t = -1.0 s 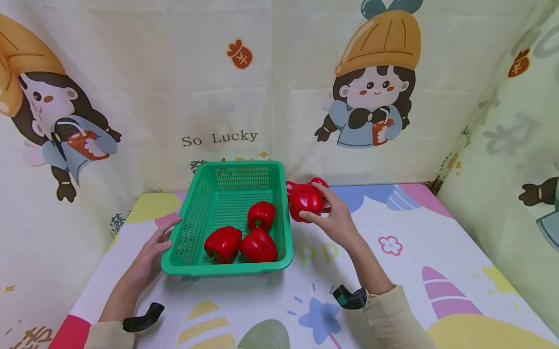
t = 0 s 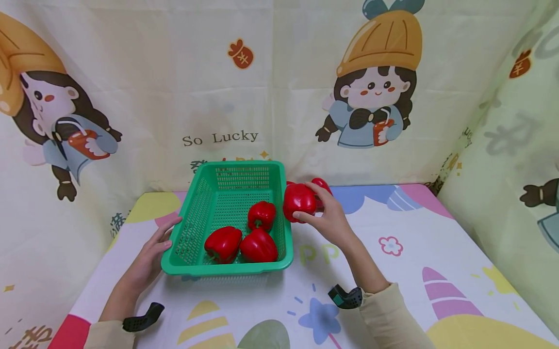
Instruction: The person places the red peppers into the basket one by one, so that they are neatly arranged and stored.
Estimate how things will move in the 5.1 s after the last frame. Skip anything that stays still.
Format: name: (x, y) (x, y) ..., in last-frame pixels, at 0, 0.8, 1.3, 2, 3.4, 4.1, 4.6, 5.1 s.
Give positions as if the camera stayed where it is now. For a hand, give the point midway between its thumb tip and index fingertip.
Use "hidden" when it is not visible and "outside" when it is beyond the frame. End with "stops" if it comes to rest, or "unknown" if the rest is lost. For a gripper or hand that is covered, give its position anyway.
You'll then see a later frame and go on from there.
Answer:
red bell pepper: (300, 202) (295, 201) (292, 202) (289, 201) (280, 200) (276, 200) (271, 200) (267, 199)
right hand: (298, 199) (294, 199) (291, 199) (287, 199) (278, 198) (273, 198) (269, 198) (265, 198)

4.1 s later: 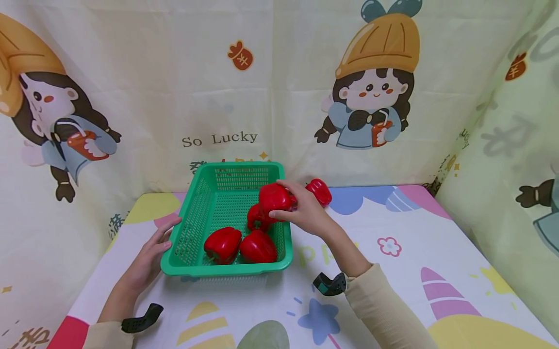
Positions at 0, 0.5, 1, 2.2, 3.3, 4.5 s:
red bell pepper: (275, 201) (271, 200) (267, 200) (256, 201) (249, 217) (224, 223)
right hand: (273, 199) (269, 198) (265, 199) (253, 198) (245, 217) (253, 208)

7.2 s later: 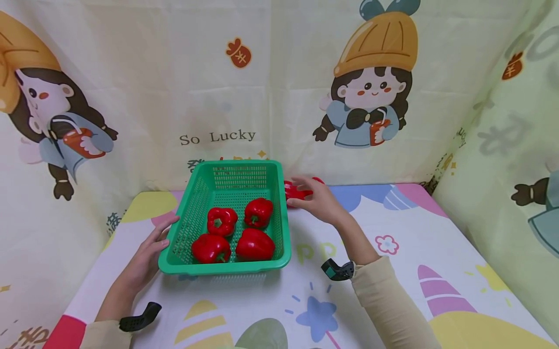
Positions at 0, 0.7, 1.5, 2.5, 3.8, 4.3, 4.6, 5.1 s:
right hand: (289, 191) (296, 188) (305, 187) (311, 188) (317, 189) (319, 190) stops

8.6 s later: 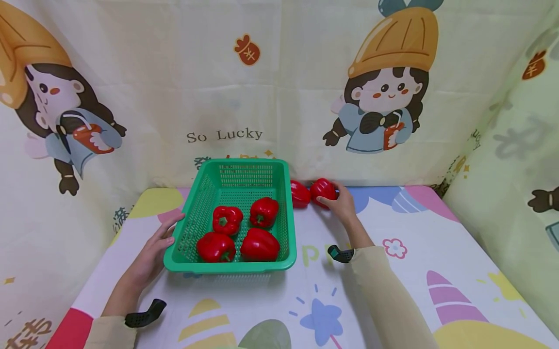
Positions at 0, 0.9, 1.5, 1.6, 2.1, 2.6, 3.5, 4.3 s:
red bell pepper: (324, 193) (326, 193) (328, 193) (327, 193) (328, 192) (327, 191) (323, 187) (320, 182)

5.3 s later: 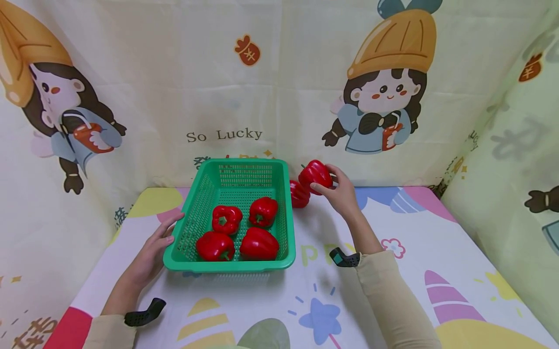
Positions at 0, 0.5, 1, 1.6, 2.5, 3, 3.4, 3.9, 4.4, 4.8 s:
red bell pepper: (315, 177) (312, 175) (310, 174) (305, 174) (299, 173) (295, 173) (290, 174) (285, 174) stops
right hand: (320, 176) (316, 173) (314, 173) (309, 172) (301, 172) (297, 171) (292, 171) (287, 172) stops

